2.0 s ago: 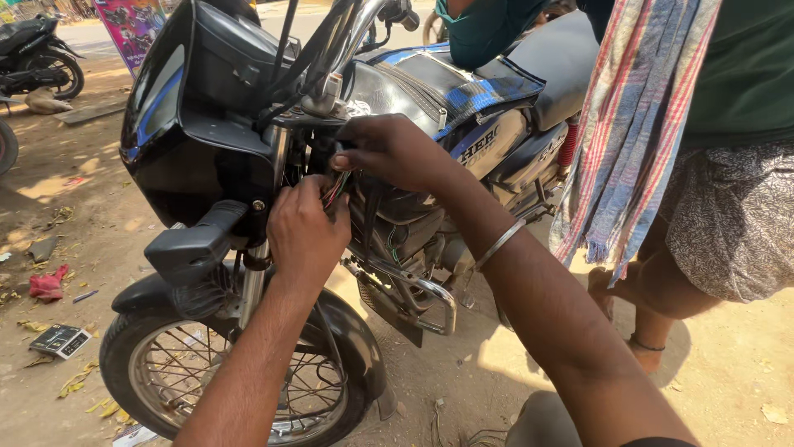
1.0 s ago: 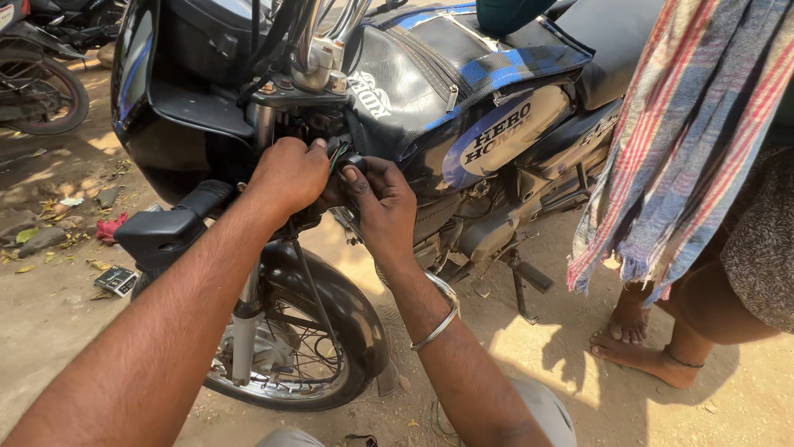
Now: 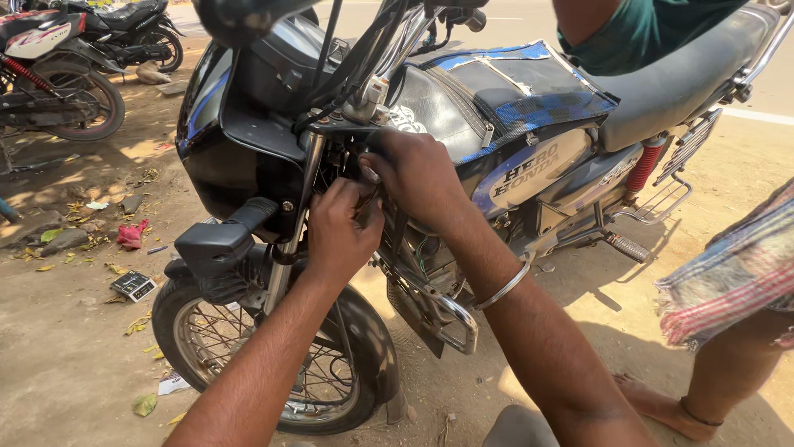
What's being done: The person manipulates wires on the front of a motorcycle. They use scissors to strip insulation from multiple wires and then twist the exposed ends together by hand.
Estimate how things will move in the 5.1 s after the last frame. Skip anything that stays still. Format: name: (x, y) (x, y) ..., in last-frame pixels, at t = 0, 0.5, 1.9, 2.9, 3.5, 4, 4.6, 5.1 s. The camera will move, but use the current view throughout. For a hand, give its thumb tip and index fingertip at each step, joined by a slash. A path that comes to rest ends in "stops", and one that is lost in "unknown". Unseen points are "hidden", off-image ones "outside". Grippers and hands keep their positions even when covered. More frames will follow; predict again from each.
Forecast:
black electrical tape roll: (368, 173) hidden hidden hidden (370, 230) (360, 222) hidden hidden
bundle of multicolored wires: (363, 201) (365, 191) (329, 206) (324, 224) (333, 224) (328, 221) (326, 222) (334, 223)
left hand: (373, 198)/(368, 196) (366, 196)/(358, 189) (348, 230)/(343, 221) (330, 231)/(330, 218) (313, 227)/(331, 216) (325, 230)/(325, 218) (338, 228)/(334, 219) (344, 226)/(337, 218)
right hand: (366, 159)/(375, 150) (368, 178)/(353, 159) (327, 194)/(332, 174) (363, 241)/(366, 222) (371, 240)/(368, 237) (360, 229)/(365, 226) (327, 206)/(336, 199) (364, 241)/(370, 219)

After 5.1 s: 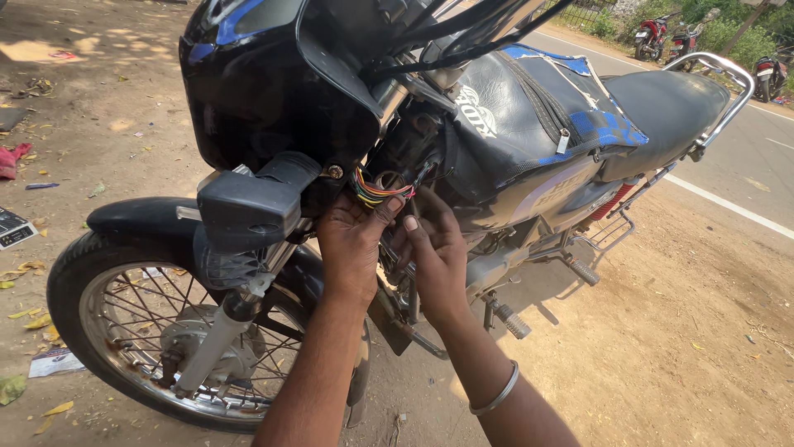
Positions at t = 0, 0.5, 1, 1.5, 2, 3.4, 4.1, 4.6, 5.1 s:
black electrical tape roll: hidden (413, 203) (427, 223) (397, 161) hidden hidden (414, 213) (416, 239) (425, 197)
bundle of multicolored wires: (382, 194) (391, 188) (381, 192) (375, 191) (374, 192) (369, 196) (381, 203) (399, 198) (392, 187)
left hand: (398, 201)/(386, 188) (391, 208)/(389, 190) (388, 200)/(383, 192) (396, 199)/(382, 182) (400, 200)/(391, 190) (385, 218)/(383, 191) (432, 227)/(423, 229) (428, 259)/(431, 269) (415, 246)/(401, 214)
right hand: (412, 222)/(418, 197) (415, 200)/(399, 190) (443, 236)/(431, 248) (419, 174)/(418, 162) (413, 202)/(394, 176) (379, 173)/(398, 176) (425, 208)/(405, 181) (434, 224)/(422, 192) (441, 195)/(422, 173)

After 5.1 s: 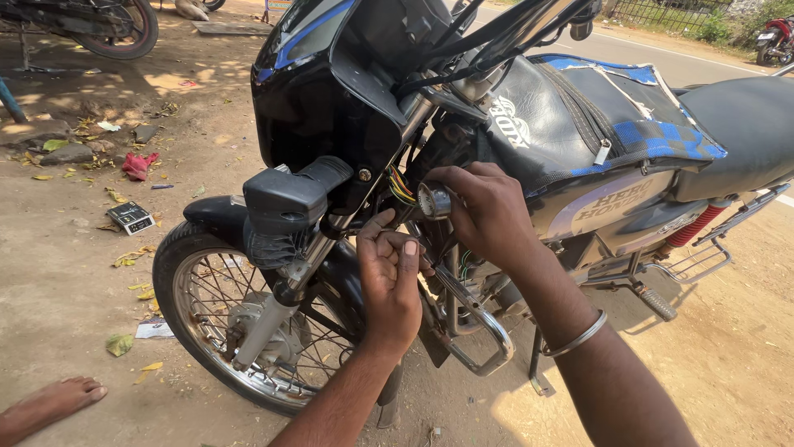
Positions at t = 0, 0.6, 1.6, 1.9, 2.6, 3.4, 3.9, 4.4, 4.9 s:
black electrical tape roll: (433, 200) (405, 177) (401, 219) (403, 181) (394, 210) (385, 238) (392, 201) (373, 223) (409, 172)
bundle of multicolored wires: (403, 190) (386, 191) (377, 192) (391, 197) (376, 197) (369, 201) (359, 195) stops
left hand: (416, 241)/(409, 214) (386, 208)/(393, 195) (392, 233)/(396, 223) (377, 183)/(393, 191) (374, 200)/(393, 192) (403, 238)/(404, 243) (382, 216)/(397, 209) (377, 226)/(374, 216) (369, 234)/(361, 207)
right hand: (448, 199)/(431, 179) (417, 179)/(421, 162) (398, 236)/(395, 189) (400, 192)/(418, 153) (392, 228)/(391, 186) (379, 212)/(396, 202) (394, 230)/(395, 177) (396, 184)/(403, 176) (416, 167)/(409, 153)

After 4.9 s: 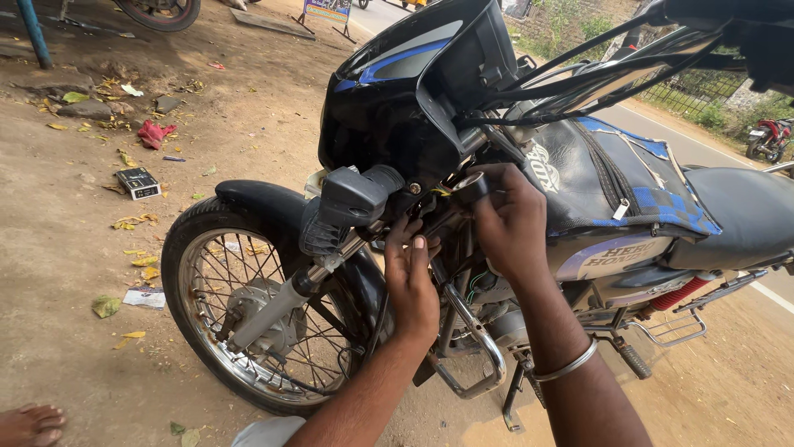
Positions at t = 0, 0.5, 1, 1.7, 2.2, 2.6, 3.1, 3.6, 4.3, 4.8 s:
black electrical tape roll: (469, 190) (470, 195) (474, 192) hidden hidden hidden hidden hidden (420, 232) (399, 229)
bundle of multicolored wires: (440, 194) (443, 200) (442, 203) (424, 200) (414, 207) (419, 215) (442, 217) (435, 215) (420, 211) (416, 204)
left hand: (420, 237)/(412, 212) (428, 197)/(441, 190) (432, 196)/(436, 189) (417, 209)/(429, 202) (421, 216)/(415, 203) (418, 208)/(426, 207) (426, 205)/(430, 201) (425, 198)/(431, 191) (420, 197)/(427, 195) (416, 201)/(422, 200)
right hand: (477, 187)/(472, 174) (478, 197)/(481, 188) (472, 199)/(478, 186) (453, 211)/(451, 188) (434, 194)/(441, 183) (430, 212)/(434, 198) (444, 216)/(444, 205) (459, 226)/(452, 205) (431, 248)/(439, 215) (414, 228)/(407, 217)

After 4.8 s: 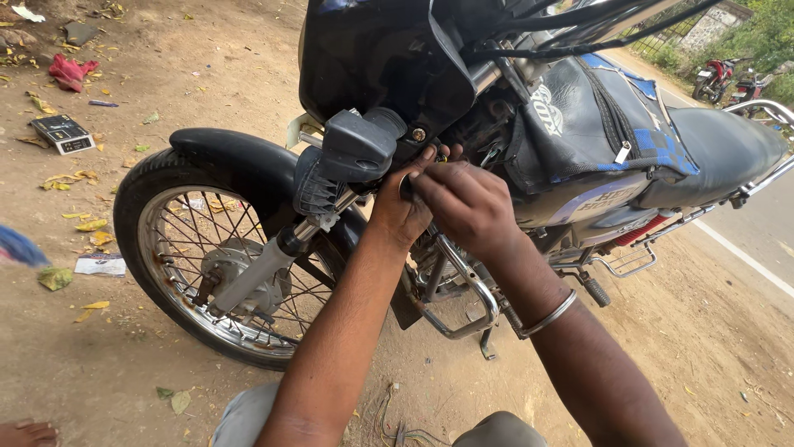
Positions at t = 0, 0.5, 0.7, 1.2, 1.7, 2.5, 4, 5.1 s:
black electrical tape roll: (411, 186) (453, 146) (462, 142) (414, 184) (418, 179) (473, 127) (434, 190) (469, 122)
bundle of multicolored wires: (440, 158) (435, 164) (440, 161) (429, 167) (441, 159) (460, 154) (451, 167) (455, 152)
left hand: (426, 153)/(432, 151) (424, 152)/(429, 145) (419, 157)/(426, 153) (426, 184)/(429, 181) (404, 182)/(412, 178) (447, 145)/(452, 138) (415, 182)/(419, 177) (448, 181)/(452, 164)
right hand: (432, 185)/(426, 173) (469, 148)/(480, 133) (462, 151)/(465, 143) (441, 185)/(442, 154) (446, 168)/(457, 153) (485, 131)/(482, 119) (460, 181)/(467, 156) (488, 120)/(480, 113)

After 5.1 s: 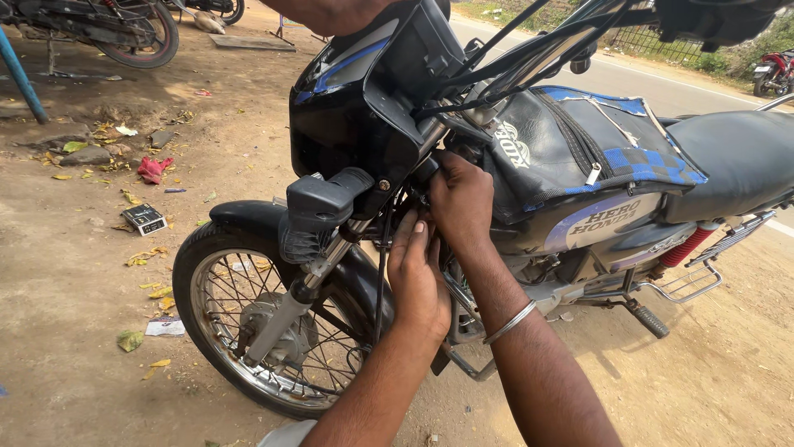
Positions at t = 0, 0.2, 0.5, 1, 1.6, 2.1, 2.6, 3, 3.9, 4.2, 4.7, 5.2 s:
black electrical tape roll: (426, 171) (428, 165) (422, 185) hidden hidden (399, 225) (400, 219) (402, 211) (411, 173) hidden hidden hidden
bundle of multicolored wires: (417, 197) (417, 197) (413, 200) (405, 206) (401, 205) (407, 204) (416, 197) (424, 188) (401, 200) (403, 196) (395, 203) (408, 211)
left hand: (413, 223)/(418, 208) (407, 181)/(410, 178) (406, 183)/(407, 180) (399, 224)/(397, 200) (397, 220)/(393, 210) (390, 216)/(391, 211) (390, 225)/(394, 225) (386, 221)/(396, 207) (390, 196)/(391, 186) (391, 197)/(396, 193) (406, 207)/(408, 203) (388, 214)/(396, 218)
right hand: (440, 168)/(435, 162) (436, 173)/(433, 171) (420, 185)/(431, 164) (407, 215)/(415, 205) (403, 203)/(408, 214) (411, 212)/(415, 208) (420, 216)/(419, 190) (427, 220)/(426, 174) (417, 168)/(416, 166) (426, 170)/(433, 168) (417, 198)/(421, 192) (417, 217)/(424, 207)

